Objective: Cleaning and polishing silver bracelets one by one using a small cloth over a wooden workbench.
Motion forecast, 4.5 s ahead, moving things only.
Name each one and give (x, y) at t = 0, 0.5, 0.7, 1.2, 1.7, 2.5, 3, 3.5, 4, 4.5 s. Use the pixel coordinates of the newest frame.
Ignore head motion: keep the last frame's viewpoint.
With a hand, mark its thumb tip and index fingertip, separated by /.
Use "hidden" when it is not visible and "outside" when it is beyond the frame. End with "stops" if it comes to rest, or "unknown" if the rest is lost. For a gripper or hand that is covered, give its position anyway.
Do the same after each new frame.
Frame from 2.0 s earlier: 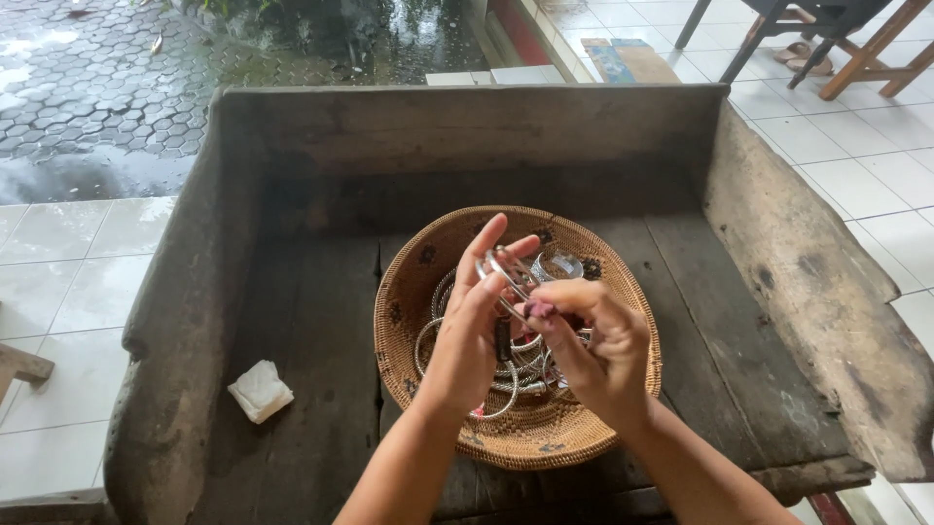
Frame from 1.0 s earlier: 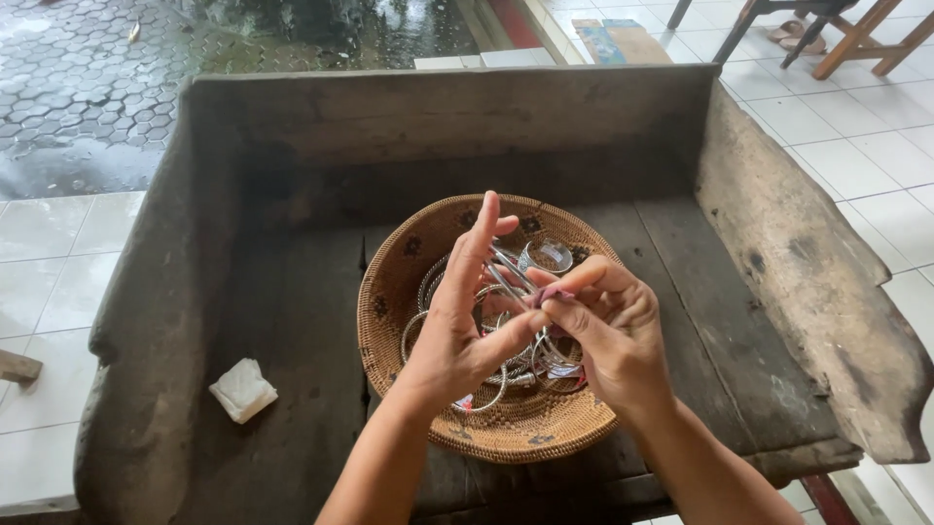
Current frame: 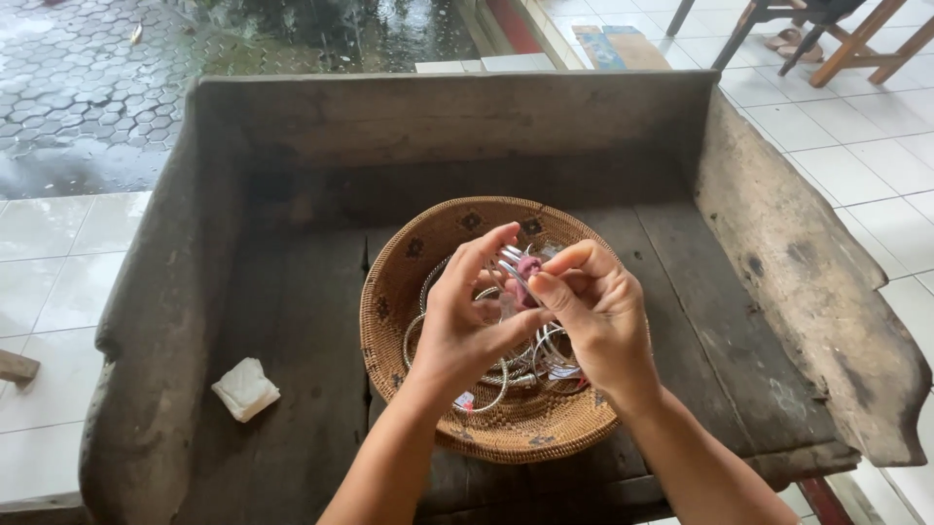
silver multi-band bracelet: (512, 268) (488, 277) (485, 277) (489, 282) (484, 273) (474, 287) (483, 272) (493, 276) (493, 283) (481, 284)
small purple polishing cloth: (528, 277) (509, 298) (507, 296) (513, 284) (507, 297) (499, 311) (502, 299) (511, 307) (503, 279) (496, 304)
left hand: (549, 314)/(517, 230) (463, 251)/(500, 245) (455, 246)/(500, 243) (485, 257)/(488, 242) (482, 259)/(481, 235) (440, 252)/(478, 250) (478, 262)/(477, 227) (485, 262)/(499, 242) (474, 251)/(484, 240) (459, 251)/(498, 255)
right hand: (534, 285)/(541, 277) (503, 311)/(518, 301) (511, 305)/(513, 297) (518, 292)/(516, 287) (509, 303)/(510, 306) (504, 314)/(499, 319) (512, 310)/(507, 312) (513, 315)/(515, 309) (499, 287)/(499, 280) (497, 309)/(499, 308)

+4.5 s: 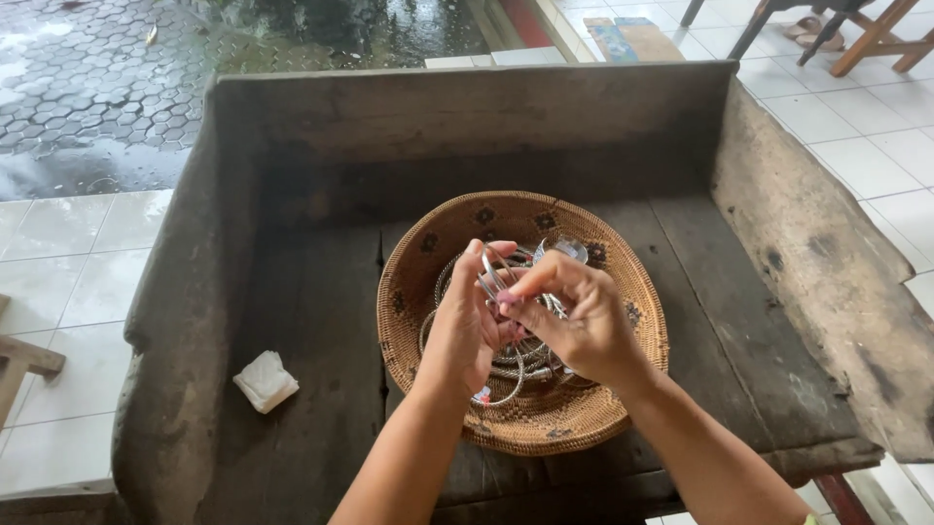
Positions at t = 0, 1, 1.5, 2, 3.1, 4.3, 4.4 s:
silver multi-band bracelet: (493, 279) (498, 277) (493, 275) (500, 270) (511, 272) (542, 272) (549, 268)
small purple polishing cloth: (508, 298) (547, 262) (512, 286) (518, 288) (529, 281) (561, 276) (570, 271)
left hand: (471, 246)/(509, 249) (457, 233)/(507, 249) (499, 248)/(511, 244) (504, 256)/(517, 244) (492, 249)/(500, 226) (560, 306)/(530, 231) (575, 313)/(556, 243)
right hand: (509, 303)/(511, 301) (557, 250)/(556, 248) (514, 284)/(516, 278) (519, 287)/(521, 280) (532, 286)/(537, 278) (567, 279)/(572, 272) (571, 278)/(576, 270)

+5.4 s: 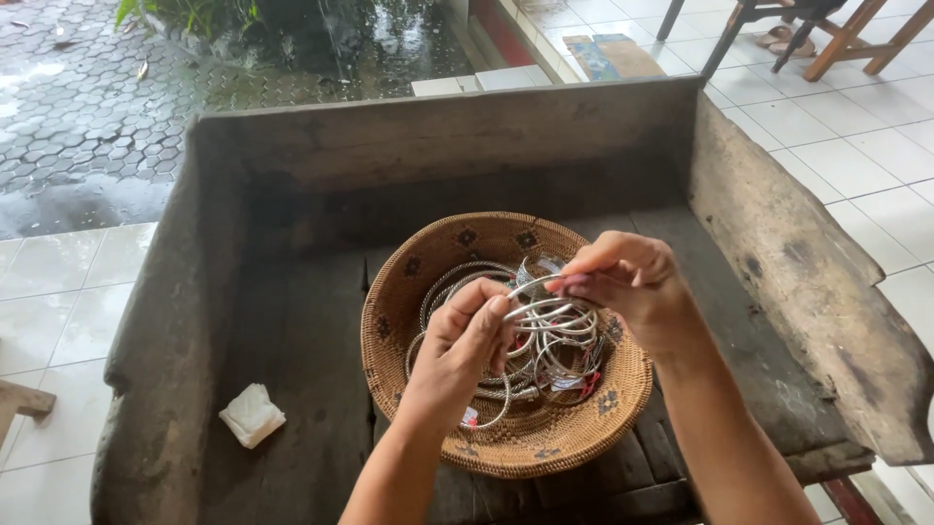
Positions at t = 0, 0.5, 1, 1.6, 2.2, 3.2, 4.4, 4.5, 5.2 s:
silver multi-band bracelet: (540, 296) (510, 275) (511, 256) (526, 267) (508, 265) (514, 279) (499, 265) (512, 271) (512, 263)
small purple polishing cloth: (574, 283) (558, 275) (581, 242) (567, 275) (541, 289) (557, 270) (529, 286) (548, 276) (531, 300)
left hand: (505, 301)/(526, 310) (452, 276)/(478, 278) (512, 300)/(518, 293) (541, 323)/(548, 319) (522, 314)/(535, 321) (518, 328)/(524, 325) (514, 315)/(513, 324) (516, 324)/(520, 328) (525, 309)/(532, 310)
right hand: (568, 289)/(566, 277) (564, 269)/(558, 262) (601, 249)/(604, 242) (571, 285)/(576, 272) (539, 293)/(539, 287) (560, 264)/(562, 264) (531, 284)/(535, 282) (548, 271)/(550, 270) (523, 301)/(537, 299)

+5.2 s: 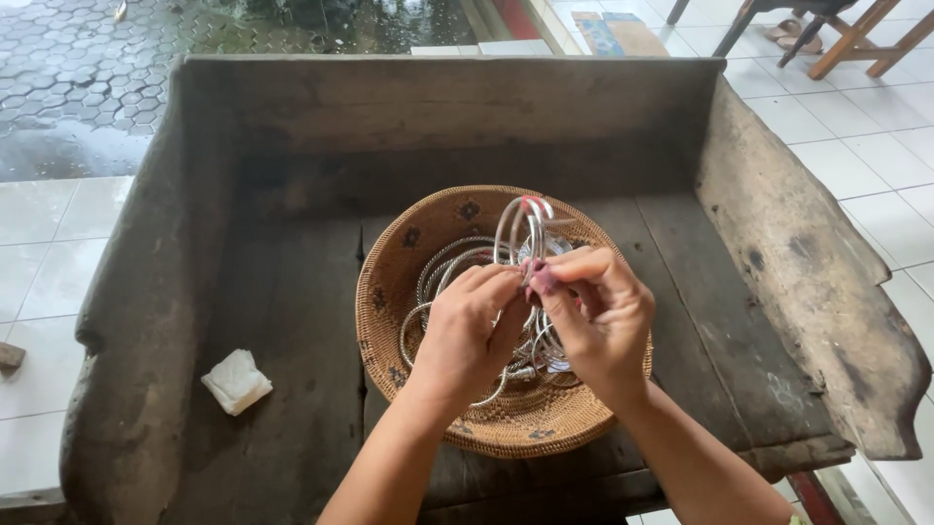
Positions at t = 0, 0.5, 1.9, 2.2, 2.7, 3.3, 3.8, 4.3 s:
silver multi-band bracelet: (522, 241) (517, 245) (539, 257) (510, 245) (552, 256) (535, 253) (541, 257) (521, 241)
small purple polishing cloth: (540, 280) (552, 264) (587, 247) (533, 281) (592, 242) (561, 268) (585, 243) (534, 286)
left hand: (534, 290)/(540, 291) (533, 299)/(537, 299) (531, 302)/(549, 292) (524, 302)/(517, 309) (538, 303)/(548, 302) (532, 292)/(535, 292) (546, 310)/(554, 303) (496, 270)/(510, 269)
right hand: (532, 281)/(547, 280) (551, 268)/(553, 266) (595, 247)/(603, 247) (535, 295)/(551, 298) (606, 242)/(601, 242) (563, 273)/(577, 275) (595, 244)/(596, 244) (525, 314)/(543, 305)

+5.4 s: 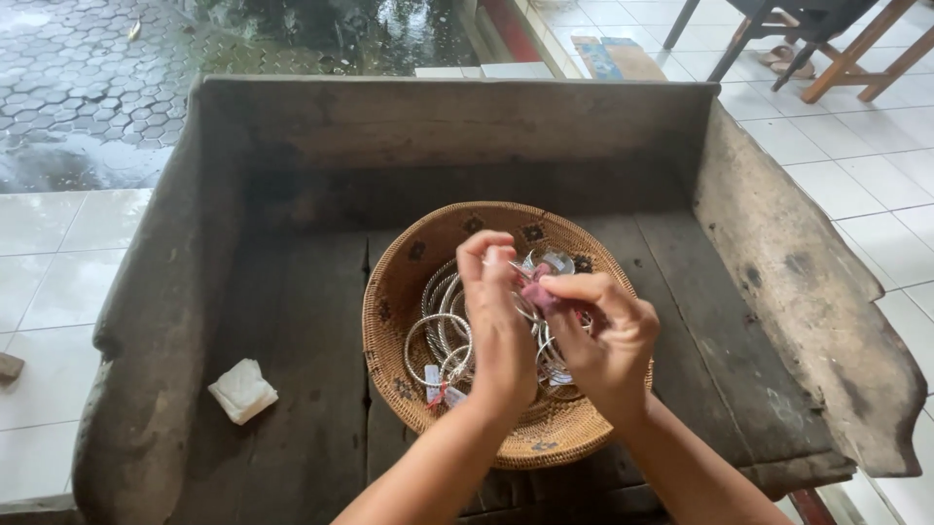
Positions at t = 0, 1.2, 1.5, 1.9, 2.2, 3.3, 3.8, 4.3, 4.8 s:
silver multi-band bracelet: (520, 289) (505, 279) (512, 285) (524, 282) (502, 284) (525, 276) (525, 272) stops
small purple polishing cloth: (539, 289) (535, 283) (545, 289) (548, 294) (539, 305) (604, 257) (562, 288) (565, 275) (576, 269)
left hand: (492, 251)/(506, 241) (488, 262)/(495, 244) (476, 251)/(500, 238) (522, 276)/(534, 252) (464, 253)/(494, 241) (566, 310)/(519, 212) (556, 316)/(501, 215) (552, 311)/(504, 217) (548, 308)/(493, 213)
right hand: (536, 292)/(538, 285) (523, 290)/(531, 288) (534, 297)/(545, 292) (536, 298)/(542, 296) (530, 308)/(535, 303) (612, 263)/(613, 260) (554, 296)/(559, 287) (569, 270)/(571, 269) (582, 269)/(588, 261)

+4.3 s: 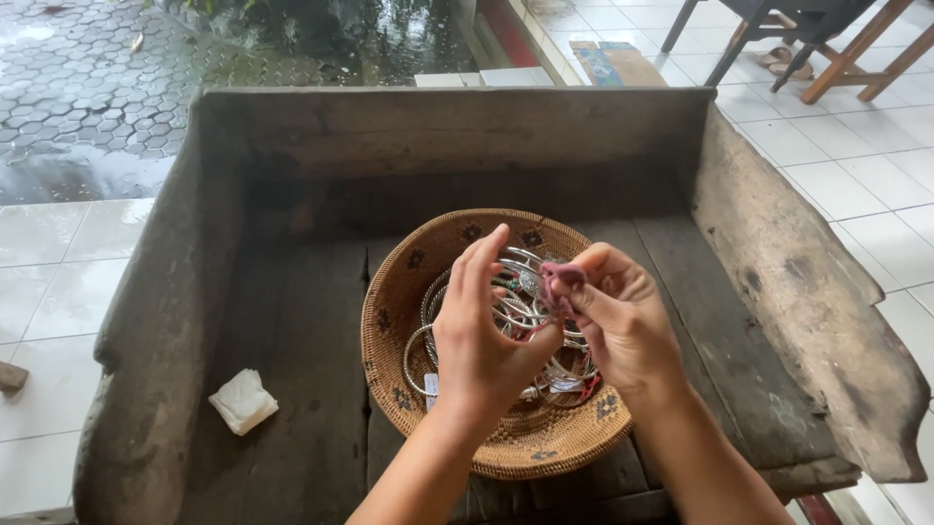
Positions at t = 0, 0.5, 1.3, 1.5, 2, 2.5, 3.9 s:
silver multi-band bracelet: (522, 283) (516, 280) (538, 277) (544, 278) (519, 280) (513, 274) (513, 284)
small purple polishing cloth: (562, 284) (572, 278) (568, 275) (575, 270) (554, 284) (583, 265) (549, 287)
left hand: (549, 321)/(499, 228) (545, 318)/(488, 224) (533, 328)/(538, 242) (558, 343)/(555, 251) (557, 316)/(504, 231) (552, 316)/(485, 227) (547, 306)/(501, 235)
right hand: (565, 279)/(567, 278) (578, 279)/(584, 270) (559, 283)/(568, 276) (567, 274)/(572, 274) (546, 290)/(556, 285) (594, 262)/(582, 254) (541, 301)/(554, 299)

